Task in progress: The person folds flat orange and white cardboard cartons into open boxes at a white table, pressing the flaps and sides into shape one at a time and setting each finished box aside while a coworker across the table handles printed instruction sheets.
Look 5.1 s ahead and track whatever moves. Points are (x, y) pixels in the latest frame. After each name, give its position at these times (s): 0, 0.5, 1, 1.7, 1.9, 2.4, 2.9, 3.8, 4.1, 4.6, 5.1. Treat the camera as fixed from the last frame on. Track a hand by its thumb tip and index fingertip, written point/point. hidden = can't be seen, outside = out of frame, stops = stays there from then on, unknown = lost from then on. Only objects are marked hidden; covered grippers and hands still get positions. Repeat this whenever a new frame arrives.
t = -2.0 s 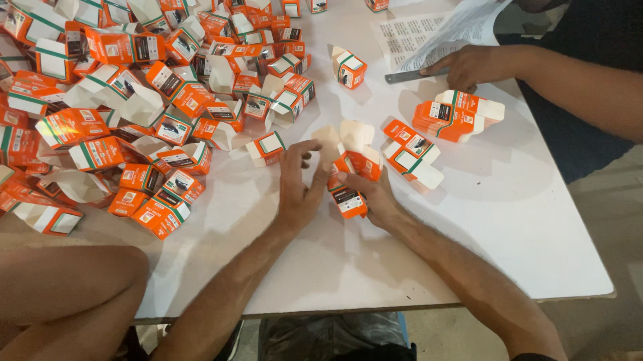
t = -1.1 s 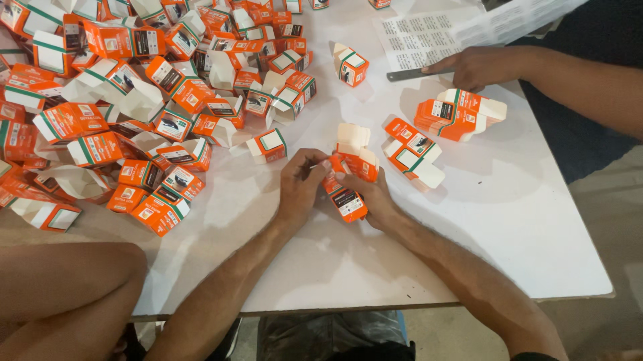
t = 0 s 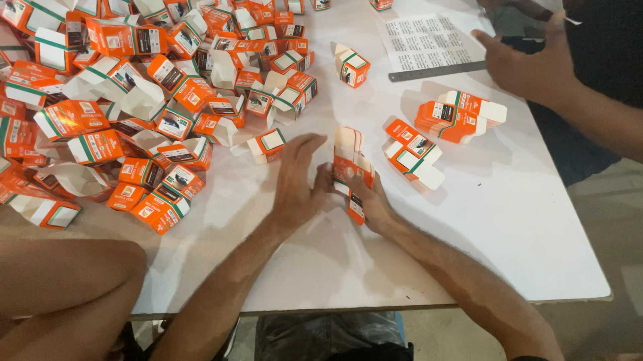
thin stack of flat orange cartons: (353, 172) (359, 152) (363, 155) (358, 160) (362, 159) (366, 171) (352, 182) (355, 160) (356, 162) (361, 159) (348, 173)
orange and white carton: hidden (351, 184) (341, 180) (338, 190) (344, 190) (279, 108) hidden hidden hidden hidden hidden
orange and white carton: hidden hidden hidden hidden hidden hidden hidden (333, 179) (336, 183) (342, 189) (325, 169)
left hand: (321, 171)/(320, 135) (323, 166)/(322, 160) (321, 156)/(331, 167) (321, 158)/(323, 155) (320, 161)/(331, 160) (279, 134)/(262, 117) (336, 184)/(342, 161) (318, 154)/(329, 169) (320, 161)/(318, 145) (320, 157)/(329, 159) (316, 160)/(308, 158)
right hand: (347, 167)/(333, 158) (353, 166)/(335, 161) (335, 177)/(338, 157) (338, 178)/(336, 163) (344, 170)/(339, 162) (334, 186)/(357, 137) (342, 171)/(325, 177) (329, 186)/(331, 169) (328, 186)/(331, 171) (344, 170)/(339, 165) (321, 192)/(335, 148)

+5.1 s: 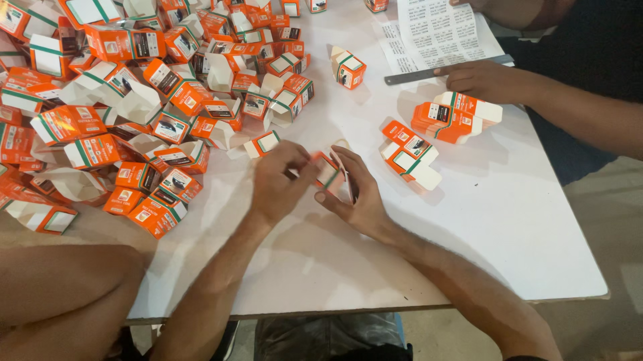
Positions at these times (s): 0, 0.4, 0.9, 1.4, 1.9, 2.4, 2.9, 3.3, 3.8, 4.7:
orange and white carton: hidden (342, 179) (342, 185) (339, 185) (338, 190) (341, 191) (307, 157) hidden hidden hidden
thick stack of flat orange cartons: (410, 154) (410, 154) (410, 154) (410, 154) (410, 154) (410, 154) (410, 154) (398, 139) (347, 167) (385, 151)
left hand: (314, 163)/(306, 160) (323, 176)/(327, 144) (316, 168)/(317, 158) (326, 170)/(327, 179) (319, 164)/(328, 159) (321, 167)/(333, 163) (293, 153)/(285, 142) (301, 159)/(289, 134) (344, 183)/(340, 168) (351, 180)/(352, 187)
right hand: (319, 195)/(333, 151) (352, 163)/(329, 158) (344, 173)/(322, 169) (333, 180)/(331, 160) (338, 174)/(332, 158) (343, 167)/(332, 157) (315, 210)/(336, 146) (365, 165)/(397, 132) (343, 167)/(342, 138) (402, 141)/(363, 124)

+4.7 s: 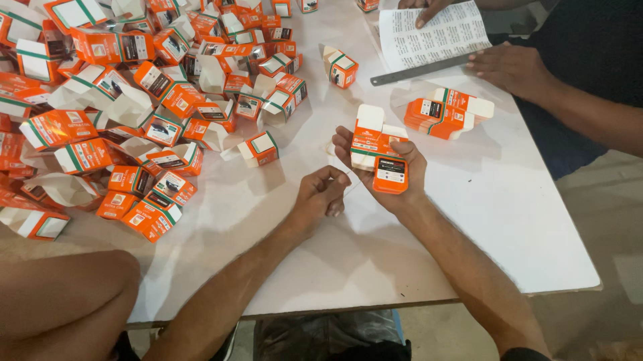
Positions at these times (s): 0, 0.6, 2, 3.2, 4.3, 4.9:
thick stack of flat orange cartons: (379, 150) (359, 170) (335, 166) (327, 156) (341, 180) (347, 156)
left hand: (346, 180)/(347, 187) (356, 198)/(351, 215) (318, 172)/(312, 179) (296, 159)/(308, 184) (319, 188)/(325, 149) (312, 167)/(308, 149)
right hand: (395, 140)/(356, 124) (374, 163)/(331, 146) (356, 181)/(337, 130) (336, 179)/(324, 134) (332, 188)/(317, 174) (343, 175)/(324, 168)

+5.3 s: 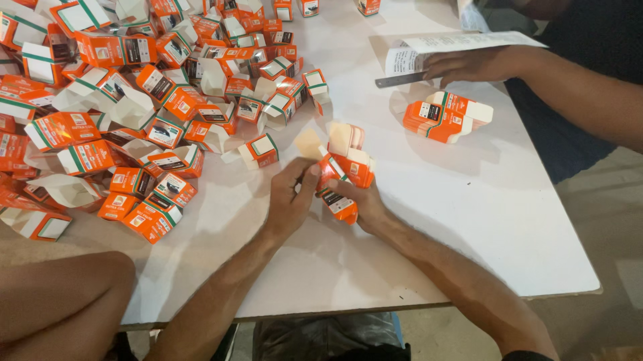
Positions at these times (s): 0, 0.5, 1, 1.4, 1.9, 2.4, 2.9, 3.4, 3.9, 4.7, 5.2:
thick stack of flat orange cartons: (351, 156) (347, 162) (351, 160) (352, 160) (360, 163) (342, 182) (346, 163) (342, 171) (348, 163) (359, 157) (360, 165)
orange and white carton: (333, 183) (326, 190) (339, 192) (338, 195) (259, 113) hidden hidden hidden hidden hidden hidden
orange and white carton: hidden hidden hidden hidden hidden hidden (336, 197) (319, 181) (332, 196) (345, 191) (84, 54)
left hand: (316, 169)/(322, 172) (304, 162)/(301, 152) (306, 164)/(321, 167) (313, 173)/(323, 167) (263, 144)/(244, 124) (320, 182)/(322, 165) (321, 175)/(320, 149) (307, 160)/(312, 169) (310, 174)/(310, 170) (321, 172)/(330, 170) (265, 154)/(221, 118)
right hand: (332, 183)/(329, 162) (324, 193)/(325, 166) (343, 174)/(322, 177) (338, 179)/(327, 171) (329, 191)/(344, 154) (332, 182)/(317, 177) (331, 185)/(326, 169) (319, 205)/(328, 166) (331, 189)/(326, 170) (344, 176)/(337, 162) (339, 178)/(341, 156)

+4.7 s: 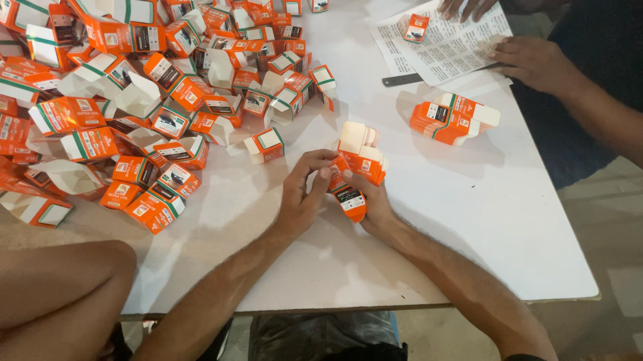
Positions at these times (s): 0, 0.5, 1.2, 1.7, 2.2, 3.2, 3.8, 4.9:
thick stack of flat orange cartons: (362, 154) (362, 163) (351, 158) (352, 164) (355, 161) (357, 166) (350, 157) (348, 159)
orange and white carton: (346, 189) (89, 42) (90, 10) stops
orange and white carton: hidden hidden (342, 192) (328, 184) (339, 192) hidden hidden hidden
orange and white carton: hidden hidden hidden hidden hidden hidden (346, 191) (328, 184)
left hand: (323, 169)/(331, 167) (268, 148)/(224, 111) (319, 170)/(320, 146) (314, 159)/(318, 183) (317, 167)/(319, 160) (304, 155)/(300, 123) (321, 172)/(316, 154) (318, 164)/(319, 151)
right hand: (345, 173)/(339, 159) (341, 175)/(343, 153) (344, 179)/(332, 166) (327, 197)/(333, 163) (337, 183)/(332, 164) (345, 169)/(338, 156) (345, 174)/(330, 171) (326, 192)/(330, 161)

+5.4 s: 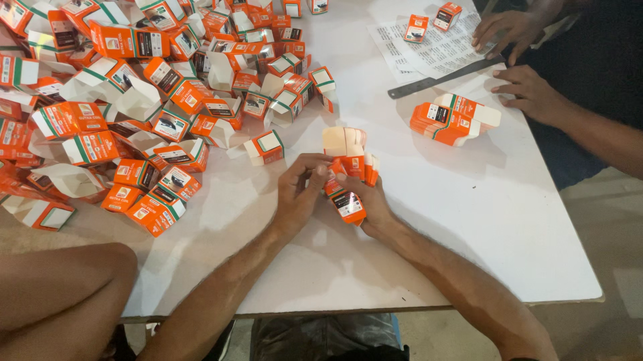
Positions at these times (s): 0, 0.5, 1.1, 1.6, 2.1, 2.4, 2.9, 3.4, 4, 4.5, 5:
thick stack of flat orange cartons: (351, 155) (361, 163) (344, 177) (357, 150) (362, 153) (345, 172) (355, 158) (351, 172) (348, 180) (353, 158) (346, 171)
orange and white carton: (344, 194) (226, 61) hidden hidden hidden hidden hidden hidden hidden hidden hidden
orange and white carton: hidden hidden hidden (351, 182) (341, 184) (329, 182) (336, 194) (335, 174) hidden hidden hidden
orange and white carton: hidden hidden hidden hidden hidden hidden hidden hidden hidden (342, 194) (325, 177)
left hand: (323, 169)/(329, 169) (263, 139)/(244, 116) (324, 172)/(319, 163) (319, 172)/(318, 167) (326, 170)/(327, 167) (318, 165)/(316, 155) (315, 159)/(321, 160) (336, 172)/(323, 172) (328, 182)/(332, 160) (330, 172)/(330, 143) (309, 155)/(315, 160)
right hand: (340, 176)/(336, 168) (330, 189)/(349, 145) (337, 184)/(323, 173) (354, 169)/(333, 164) (340, 181)/(343, 154) (326, 202)/(332, 159) (338, 184)/(337, 161) (331, 194)/(343, 152) (336, 180)/(326, 165) (338, 181)/(333, 163) (323, 198)/(330, 162)

